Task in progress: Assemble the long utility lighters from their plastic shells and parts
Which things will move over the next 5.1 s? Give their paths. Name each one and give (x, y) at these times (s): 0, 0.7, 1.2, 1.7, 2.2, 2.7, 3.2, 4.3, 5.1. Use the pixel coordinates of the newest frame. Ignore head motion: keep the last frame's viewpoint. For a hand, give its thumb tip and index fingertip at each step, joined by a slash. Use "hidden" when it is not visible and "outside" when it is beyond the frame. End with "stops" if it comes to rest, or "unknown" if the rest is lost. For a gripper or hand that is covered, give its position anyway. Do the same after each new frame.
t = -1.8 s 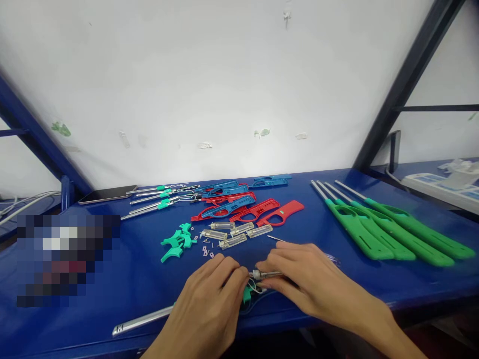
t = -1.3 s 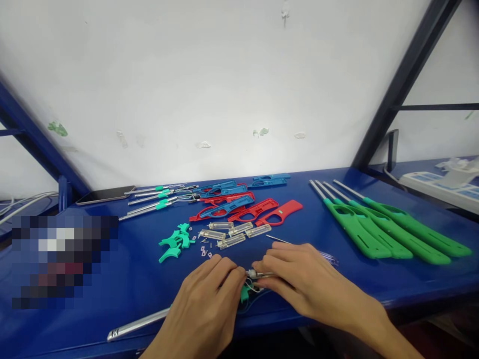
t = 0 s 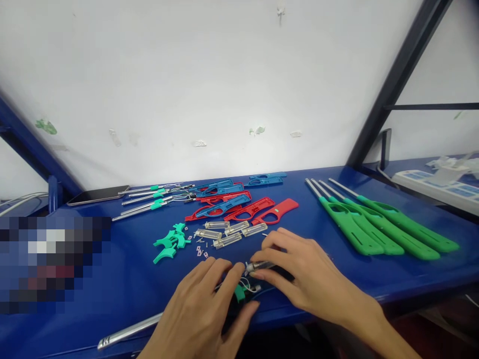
clear plastic fuel tank: (262, 266) (269, 271) (269, 269) (267, 267) (266, 267) (268, 270) (269, 274) stops
left hand: (246, 289)/(248, 270) (251, 294)/(248, 278) (251, 293)/(249, 276) (253, 293)/(253, 272) (252, 293)/(253, 272) (253, 294)/(253, 269) (254, 296)/(256, 274) (237, 298)/(238, 270) (216, 284)/(230, 291)
right hand: (254, 270)/(251, 266) (267, 276)/(257, 268) (268, 271)/(258, 266) (265, 268)/(256, 261) (265, 267)/(258, 262) (268, 270)/(258, 264) (268, 278)/(255, 271) (265, 278)/(252, 271) (251, 297)/(240, 291)

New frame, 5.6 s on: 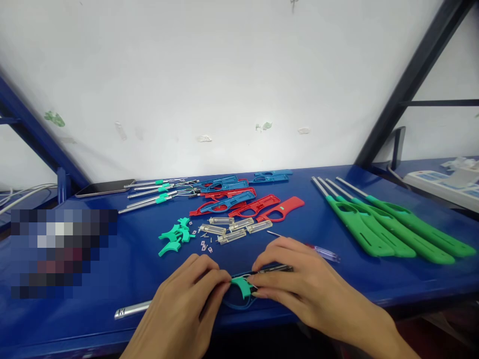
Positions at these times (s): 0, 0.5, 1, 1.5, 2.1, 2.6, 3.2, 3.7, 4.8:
long blue utility lighter with green trigger: (228, 287) (228, 287) (223, 287) (218, 289) (215, 291) stops
blue plastic shell half: (228, 203) (228, 203) (228, 203) (228, 203) (227, 207) (218, 207) (225, 231) (236, 195) (238, 201)
left hand: (221, 278)/(234, 286) (219, 276)/(232, 285) (205, 273)/(212, 265) (191, 262)/(205, 263) (186, 260)/(202, 262) (181, 253)/(186, 236) (179, 267)/(197, 255) (181, 262)/(200, 251) (179, 261)/(185, 227)
right hand: (256, 292)/(245, 288) (255, 293)/(244, 286) (268, 263)/(255, 256) (249, 198)/(227, 194) (237, 212)/(231, 204) (240, 196)/(232, 202) (255, 221)/(242, 222) (249, 204)/(248, 198) (252, 200)/(255, 198)

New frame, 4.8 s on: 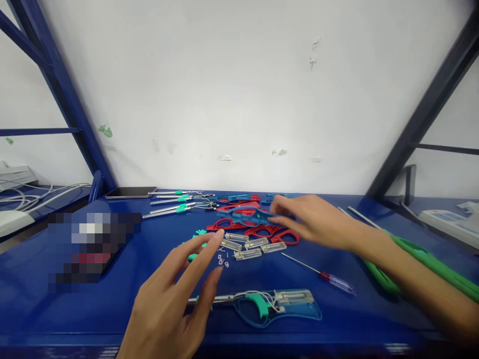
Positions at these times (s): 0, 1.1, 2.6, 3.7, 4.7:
long blue utility lighter with green trigger: (241, 300) (244, 303) (242, 307) (244, 305) (257, 306)
blue plastic shell cover: (263, 211) (272, 299) (270, 307) (273, 305) (283, 305)
left hand: (212, 268)/(221, 237) (227, 287)/(248, 287) (217, 295)/(244, 298) (207, 311)/(241, 295) (255, 304)/(264, 296)
right hand: (272, 219)/(273, 218) (296, 308)/(279, 280) (290, 318)/(271, 288) (287, 310)/(276, 291) (291, 314)/(284, 302)

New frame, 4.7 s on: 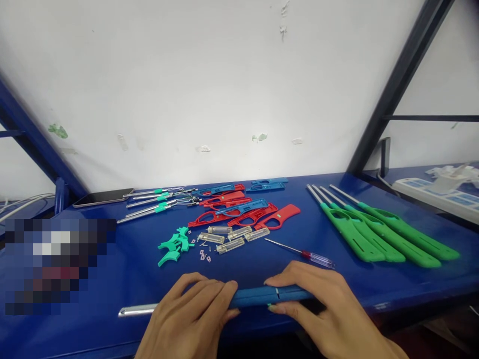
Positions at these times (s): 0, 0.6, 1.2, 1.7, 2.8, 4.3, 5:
long blue utility lighter with green trigger: (236, 299) (228, 282) (238, 291) (235, 298) (241, 290) (234, 291) (209, 287)
blue plastic shell cover: (262, 293) (258, 277) (264, 288) (260, 296) (270, 286) (257, 291) (234, 279)
left hand: (229, 300)/(241, 288) (212, 286)/(236, 270) (236, 295)/(244, 276) (235, 298)/(256, 289) (195, 293)/(221, 287) (235, 303)/(245, 281) (211, 270)/(226, 263)
right hand: (272, 300)/(266, 288) (274, 282)/(273, 262) (272, 299)/(266, 285) (277, 313)/(261, 291) (282, 290)/(277, 284) (278, 295)/(258, 286) (308, 254)/(300, 246)

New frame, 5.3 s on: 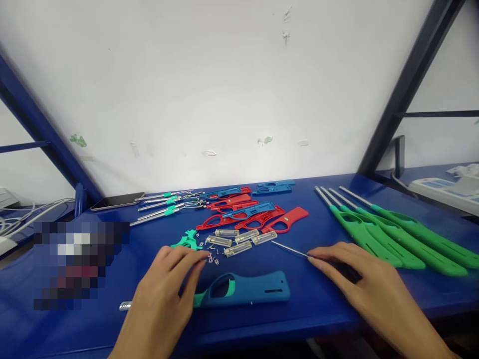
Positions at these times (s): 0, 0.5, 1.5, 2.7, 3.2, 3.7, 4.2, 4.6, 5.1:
screwdriver with purple and red handle: (309, 257) (313, 255) (350, 253) (347, 255) (340, 257) (317, 250) (310, 245) (308, 249) (307, 249)
tiny metal screw: hidden hidden (283, 263) (289, 273) (283, 278) hidden hidden hidden (297, 275)
left hand: (203, 261)/(211, 257) (209, 252)/(213, 262) (273, 263)/(289, 265) (279, 272)/(299, 276) (280, 276)/(301, 270) (277, 277)/(295, 275) (276, 271)/(292, 278) (282, 289)/(293, 273) (276, 300)/(286, 279)
right hand: (314, 259)/(310, 258) (317, 257)/(314, 256) (365, 242)/(361, 248) (351, 242)/(355, 245) (332, 255)/(356, 244) (305, 251)/(311, 234) (295, 239)/(291, 221) (302, 242)/(293, 222) (294, 248)/(287, 231)

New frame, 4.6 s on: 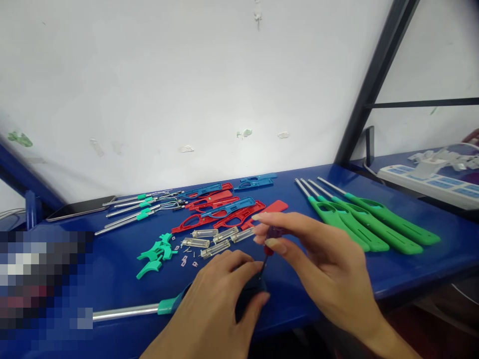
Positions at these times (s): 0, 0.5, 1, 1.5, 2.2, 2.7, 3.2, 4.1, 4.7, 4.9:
screwdriver with purple and red handle: (269, 251) (267, 253) (261, 257) (262, 251) (258, 254) (260, 253) (258, 256) (260, 254) (259, 257) (260, 258)
tiny metal screw: hidden (260, 281) (256, 278) (254, 278) (252, 281) (251, 281) (248, 282) stops
left hand: (258, 288)/(269, 270) (253, 299)/(262, 277) (255, 299)/(265, 274) (258, 302)/(262, 276) (261, 301)/(265, 268) (263, 302)/(267, 268) stops
right hand: (270, 241)/(256, 222) (260, 249)/(250, 232) (261, 253)/(238, 239) (262, 242)/(251, 227) (259, 242)/(244, 236) (259, 239)/(246, 225) (261, 241)/(243, 226) (262, 245)/(247, 225) (260, 251)/(250, 237) (264, 244)/(254, 242)

